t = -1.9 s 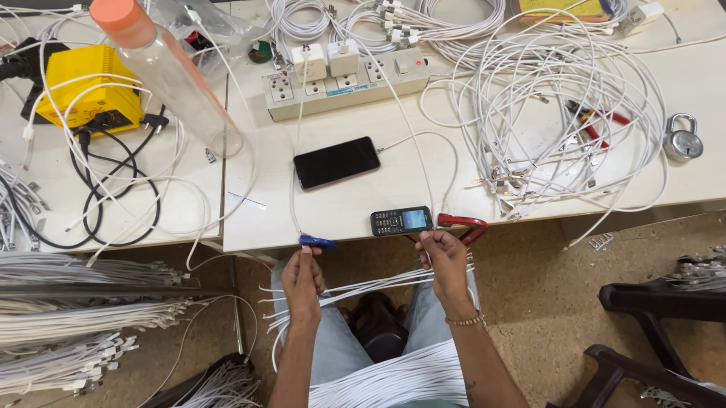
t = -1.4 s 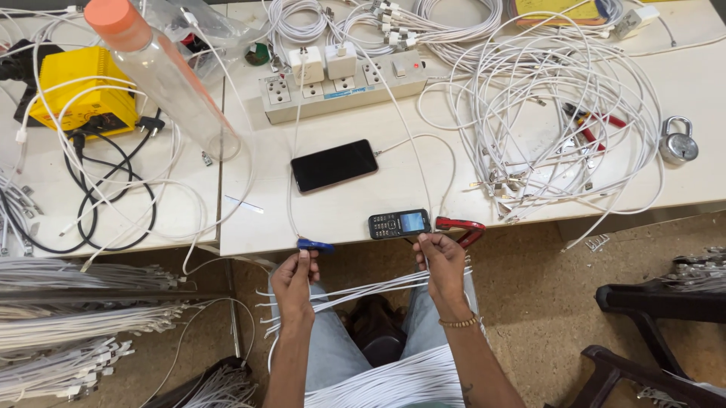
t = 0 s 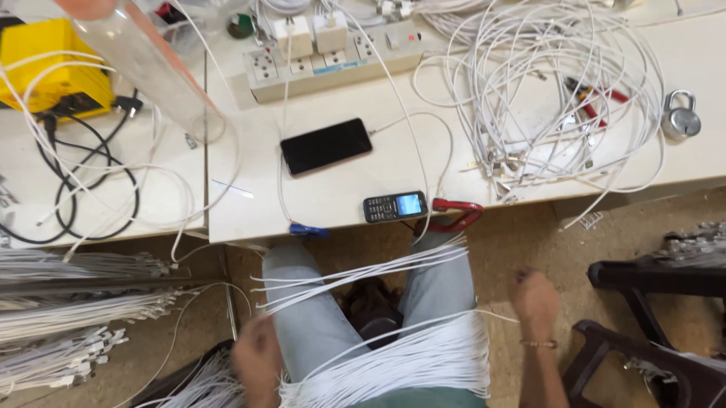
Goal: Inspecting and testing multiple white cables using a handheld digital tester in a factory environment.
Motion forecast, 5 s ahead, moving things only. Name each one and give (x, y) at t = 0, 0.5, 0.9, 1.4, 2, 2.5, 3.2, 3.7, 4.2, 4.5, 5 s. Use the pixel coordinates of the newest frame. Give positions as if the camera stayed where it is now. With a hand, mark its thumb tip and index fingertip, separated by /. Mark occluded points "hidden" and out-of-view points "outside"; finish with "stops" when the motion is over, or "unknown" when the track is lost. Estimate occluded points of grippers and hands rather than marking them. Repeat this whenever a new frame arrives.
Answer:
white USB cable: hidden hidden (385, 307) (329, 341) (363, 353) (376, 346) stops
left hand: (268, 320)/(268, 317) (254, 337)/(235, 336) (355, 302)/(370, 303) (187, 366)/(193, 373) (166, 334)/(186, 322) (297, 270)/(310, 266) (301, 272)/(314, 269) (300, 255)/(311, 252) (303, 244)/(313, 241) (298, 243)/(314, 238) (303, 241)/(307, 243)
right hand: (511, 274)/(515, 275) (426, 266)/(422, 274) (430, 285)/(419, 301) (511, 270)/(505, 272) (481, 248)/(477, 235) (431, 223)/(421, 222) (424, 221)/(419, 223) stops

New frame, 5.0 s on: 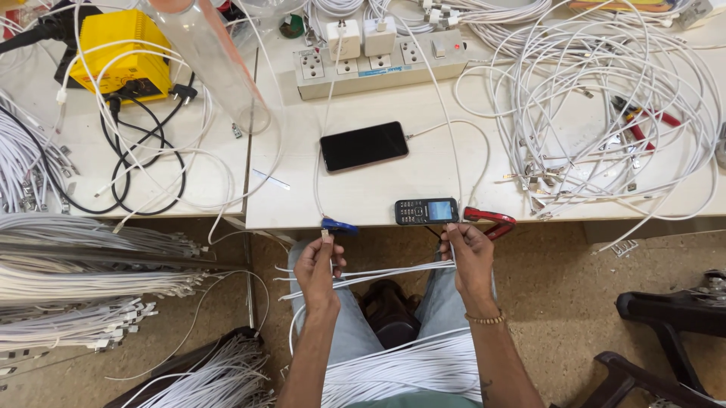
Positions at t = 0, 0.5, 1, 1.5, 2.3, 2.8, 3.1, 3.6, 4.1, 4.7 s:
white USB cable: hidden hidden hidden hidden hidden (386, 274) (389, 295) (343, 322) (344, 357) (384, 356)
left hand: (328, 238)/(332, 240) (330, 238)/(333, 239) (329, 234)/(332, 234) (329, 233)/(333, 235) (332, 270)/(333, 270) (293, 316)/(276, 309) (369, 307)/(381, 306) (193, 335)/(200, 346) (154, 342)/(166, 332) (349, 279)/(356, 264)
right hand: (451, 226)/(445, 229) (450, 226)/(445, 230) (451, 226)/(446, 231) (450, 227)/(445, 232) (496, 281)/(496, 278) (441, 265)/(434, 273) (437, 277)/(433, 289) (526, 280)/(520, 280) (560, 275)/(566, 270) (449, 242)/(437, 239)

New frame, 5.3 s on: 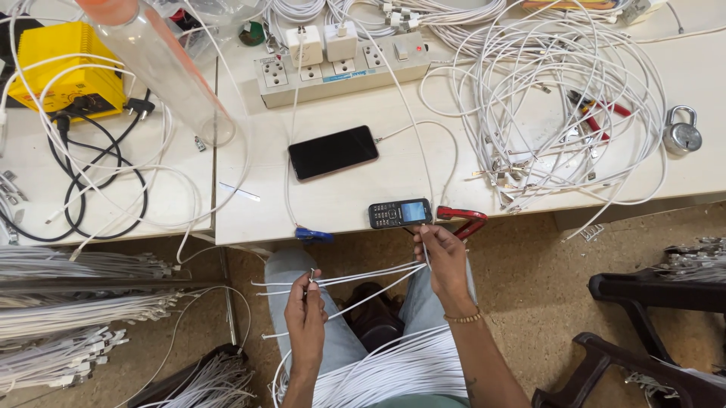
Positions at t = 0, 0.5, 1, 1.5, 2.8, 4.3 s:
left hand: (314, 285)/(320, 272) (310, 259)/(319, 250) (307, 251)/(323, 250) (303, 246)/(319, 246) (302, 238)/(316, 241) (300, 243)/(311, 247)

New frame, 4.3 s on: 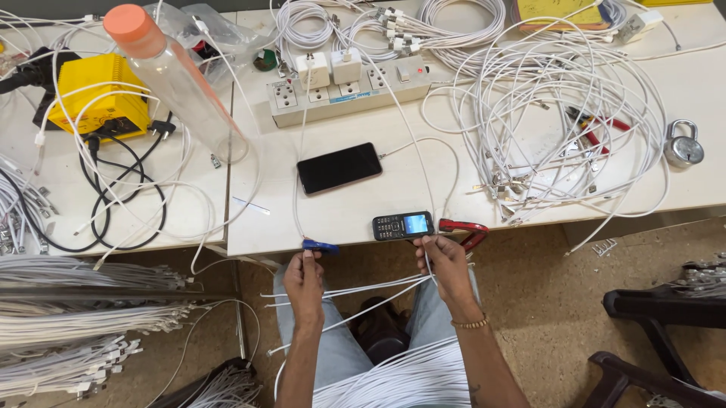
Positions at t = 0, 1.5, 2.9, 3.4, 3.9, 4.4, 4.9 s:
white USB cable: (374, 307) (374, 307) (355, 358) (377, 361) (380, 359) (385, 357) (386, 356)
left hand: (308, 253)/(319, 257) (260, 347)/(257, 342) unknown
right hand: (426, 238)/(417, 244) (460, 284)/(452, 285) (534, 260)/(536, 255) (423, 238)/(416, 240) (428, 235)/(418, 239) stops

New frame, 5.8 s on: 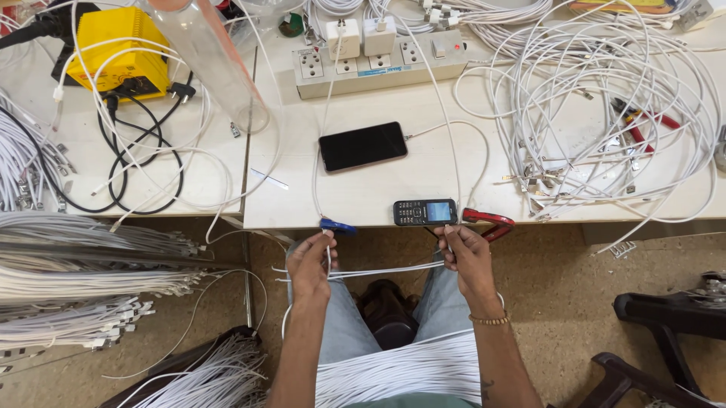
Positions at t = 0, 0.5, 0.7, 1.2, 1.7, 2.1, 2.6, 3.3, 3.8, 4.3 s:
white USB cable: (395, 349) (392, 352) (388, 353) (388, 352) (391, 351) (391, 351) (378, 339) hidden hidden hidden
white USB cable: (380, 272) (380, 272) (380, 272) (380, 272) (380, 272) (380, 272) (380, 272) (387, 283) (345, 315) (368, 352)
left hand: (330, 234)/(328, 235) (331, 236)/(333, 237) (330, 234)/(331, 235) (327, 236)/(335, 234) (329, 235)/(337, 238) (329, 234)/(338, 240) (291, 321)/(279, 332) (377, 303)/(384, 302) (190, 324)/(195, 332) (176, 333)/(188, 320)
right hand: (448, 228)/(439, 233) (450, 228)/(441, 232) (449, 228)/(440, 233) (449, 227)/(439, 233) (449, 227)/(439, 232) (448, 227)/(438, 233) (541, 294)/(551, 295) (434, 275)/(433, 289) (528, 278)/(523, 279) (531, 265)/(529, 255)

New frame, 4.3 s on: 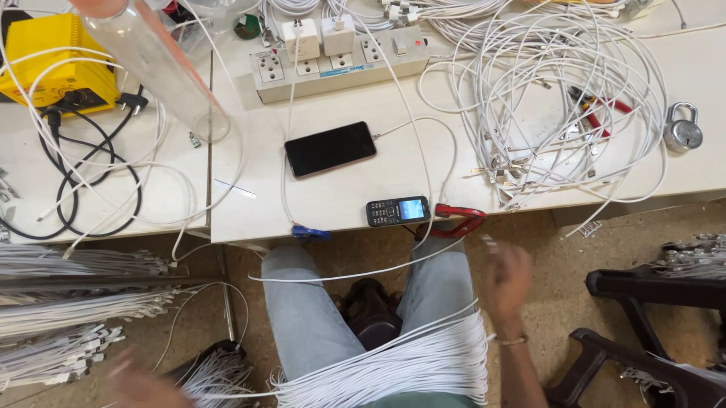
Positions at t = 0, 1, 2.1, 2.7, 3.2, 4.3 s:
white USB cable: (346, 363) (371, 356) (374, 354) (371, 354) (370, 360) (379, 356)
left hand: (141, 368)/(154, 352) (309, 275)/(321, 271) (305, 249)/(313, 245) (296, 248)/(306, 247) stops
right hand: (497, 255)/(495, 246) (419, 231)/(414, 233) (420, 226)/(415, 230) (418, 227)/(413, 232) stops

